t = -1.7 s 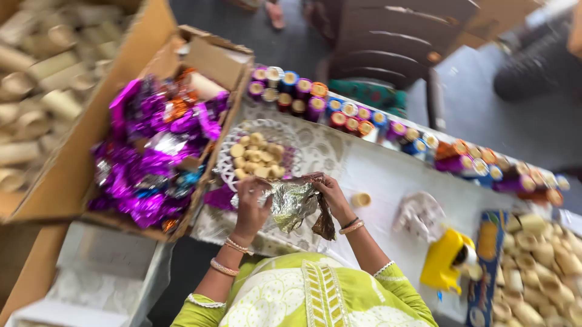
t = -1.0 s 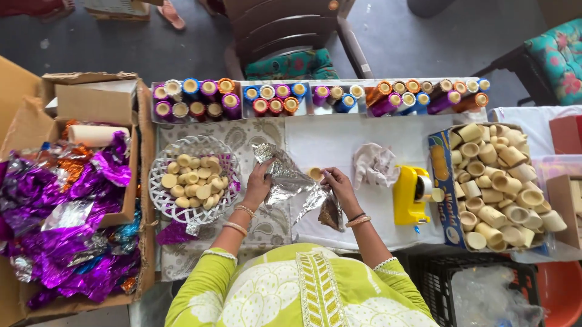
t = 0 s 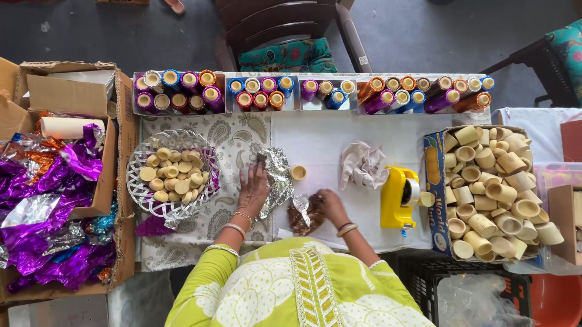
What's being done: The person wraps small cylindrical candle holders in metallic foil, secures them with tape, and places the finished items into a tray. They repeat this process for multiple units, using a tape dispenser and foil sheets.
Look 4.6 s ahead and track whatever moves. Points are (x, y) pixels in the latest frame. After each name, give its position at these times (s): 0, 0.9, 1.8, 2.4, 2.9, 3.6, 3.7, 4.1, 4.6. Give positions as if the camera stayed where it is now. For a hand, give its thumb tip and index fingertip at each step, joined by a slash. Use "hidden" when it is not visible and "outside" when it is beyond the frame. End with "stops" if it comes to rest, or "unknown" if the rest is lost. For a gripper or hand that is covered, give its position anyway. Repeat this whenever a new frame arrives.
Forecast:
silver and copper foil sheet: (276, 180) (266, 173) (263, 187) (264, 191) (268, 188) (268, 173) (266, 173) (272, 165) (268, 166)
small foil scrap: (305, 213) hidden hidden hidden hidden hidden (298, 194) (295, 196) (301, 195)
wooden cylindrical candle holder: (298, 173) (298, 173) (298, 173) (297, 177) (322, 163) stops
left hand: (269, 187)/(264, 168) (258, 181)/(253, 165) (113, 243)/(114, 244) (98, 254)/(95, 258) (260, 209)/(261, 195) (275, 179)/(282, 159) (276, 176)/(279, 156) (281, 169)/(287, 150) (281, 177)/(290, 157)
right hand: (316, 201)/(316, 194) (271, 166)/(269, 166) (286, 188)/(282, 184) (295, 189)/(300, 170) (319, 171)/(323, 153) (299, 179)/(301, 175) (302, 180)/(304, 177) (303, 183)/(302, 180) (315, 185)/(305, 175)

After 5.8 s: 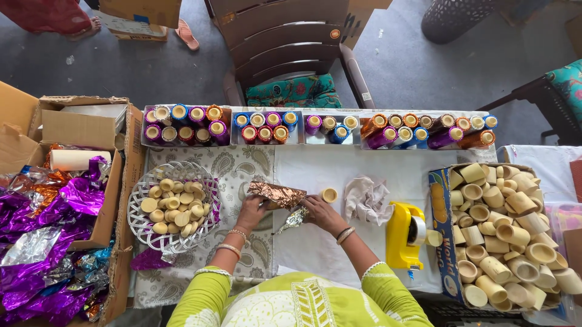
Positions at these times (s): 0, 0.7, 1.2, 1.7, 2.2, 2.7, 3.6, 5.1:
silver and copper foil sheet: (277, 194) (276, 191) (279, 180) stops
left hand: (269, 203)/(267, 199) (267, 197)/(260, 190) (267, 205)/(270, 197) (267, 199)/(271, 190) (283, 209)/(279, 196) (290, 217)/(286, 194) (290, 218)/(284, 193) (283, 214)/(282, 195)
right hand: (304, 220)/(300, 199) (299, 198)/(300, 194) (298, 192)/(300, 192) (297, 191)/(300, 191) (300, 193)/(300, 190) (297, 189)/(301, 187) (289, 201)/(284, 188) (290, 202)/(283, 186)

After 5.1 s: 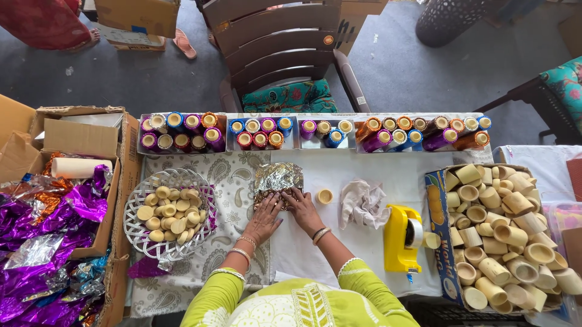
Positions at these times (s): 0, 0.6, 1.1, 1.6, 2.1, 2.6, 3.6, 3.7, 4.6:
wooden cylindrical candle holder: (324, 196) (325, 199) (296, 192) (280, 192) (282, 192) (280, 195) (281, 191) (281, 190) (279, 186)
left hand: (282, 220)/(281, 200) (273, 214)/(281, 202) (273, 213)/(281, 202) (273, 214)/(282, 205) (273, 214)/(275, 201) (276, 215)/(273, 203) (269, 199)/(274, 195) (269, 197)/(275, 191) (277, 193)/(274, 183)
right hand: (289, 208)/(282, 192) (318, 203)/(332, 187) (290, 201)/(299, 185) (281, 202)/(277, 185) (282, 201)/(285, 183) (282, 203)/(279, 188) (282, 200)/(280, 182) (283, 199)/(279, 181) (282, 194)/(277, 180)

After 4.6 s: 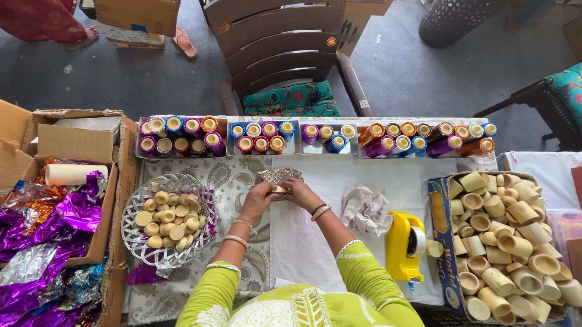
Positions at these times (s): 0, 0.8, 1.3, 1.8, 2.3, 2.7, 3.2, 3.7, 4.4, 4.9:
left hand: (277, 196)/(274, 187) (268, 192)/(263, 182) (251, 188)/(250, 183) (279, 205)/(282, 193) (277, 201)/(282, 189) (273, 199)/(280, 189) (273, 198)/(279, 189) (275, 198)/(282, 189) stops
right hand: (282, 198)/(277, 183) (282, 192)/(278, 183) (281, 190)/(277, 182) (280, 191)/(277, 182) (293, 190)/(292, 187) (295, 190)/(297, 190) (297, 190)/(300, 187) (315, 199)/(318, 195) (422, 266)/(422, 262) (418, 266)/(418, 267)

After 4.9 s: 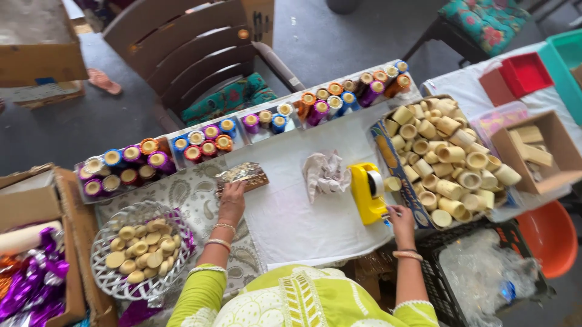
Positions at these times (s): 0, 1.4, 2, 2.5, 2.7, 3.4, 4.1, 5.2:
left hand: (238, 193)/(244, 181) (240, 196)/(246, 184) (239, 195)/(245, 182) (241, 196)/(245, 183) (241, 195)/(243, 182) (242, 192)/(243, 183) (241, 192)/(243, 183) (237, 176)/(236, 172)
right hand: (387, 207)/(388, 208) (393, 220)/(393, 220) (377, 233)/(379, 232) (266, 184)/(269, 184) (253, 179)/(256, 177) (248, 180)/(250, 176) (251, 177)/(256, 175) (251, 191)/(242, 180)

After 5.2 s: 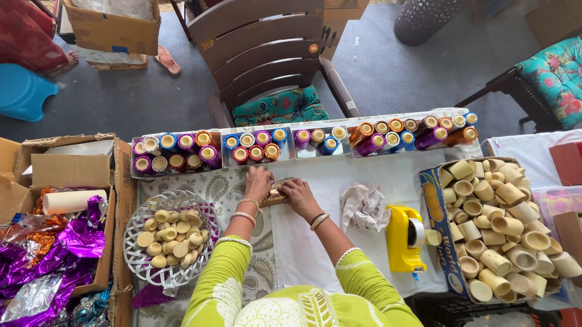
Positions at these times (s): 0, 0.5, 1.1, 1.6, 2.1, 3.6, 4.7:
left hand: (272, 182)/(272, 178) (273, 188)/(274, 188) (271, 195)/(275, 193) (271, 199)/(271, 188) (273, 201)/(278, 193) stops
right hand: (284, 201)/(278, 188) (284, 201)/(279, 184) (284, 201)/(282, 191) (284, 198)/(281, 192) (282, 201)/(283, 192) (402, 237)/(405, 234) (419, 250)/(420, 251)

